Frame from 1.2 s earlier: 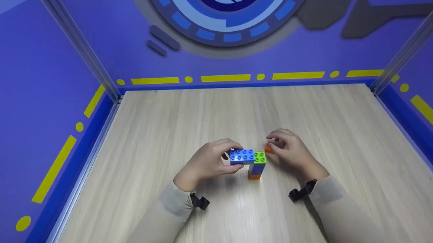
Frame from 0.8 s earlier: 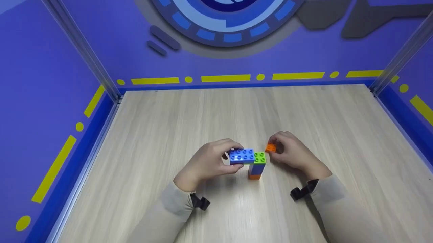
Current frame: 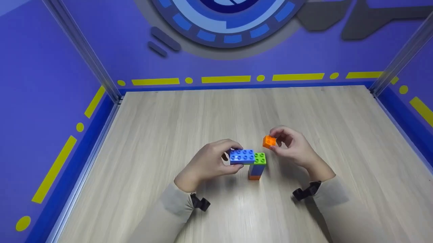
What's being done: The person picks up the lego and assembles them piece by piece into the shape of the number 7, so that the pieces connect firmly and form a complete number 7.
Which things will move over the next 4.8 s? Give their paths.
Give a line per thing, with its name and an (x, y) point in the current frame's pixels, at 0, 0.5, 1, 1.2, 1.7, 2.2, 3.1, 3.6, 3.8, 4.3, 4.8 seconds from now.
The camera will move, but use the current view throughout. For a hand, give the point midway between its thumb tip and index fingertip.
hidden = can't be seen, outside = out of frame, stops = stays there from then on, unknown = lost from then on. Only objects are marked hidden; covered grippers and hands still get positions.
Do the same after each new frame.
small orange square brick: (269, 142) (265, 150) (260, 156) (261, 155) (260, 155) (260, 156) (252, 138) (254, 133) (254, 131) (252, 128) (249, 130)
multicolored 7-shaped lego assembly: (253, 163) (254, 164) (253, 164) (253, 164) (253, 164) (254, 164) (251, 150) (253, 146) (252, 144) (250, 141) (248, 142)
left hand: (244, 161) (245, 163) (245, 162) (245, 162) (245, 162) (245, 163) (237, 144) (232, 141) (232, 138) (231, 135) (228, 137)
right hand: (272, 145) (268, 153) (261, 158) (261, 158) (260, 158) (261, 159) (257, 149) (261, 147) (261, 145) (259, 142) (256, 144)

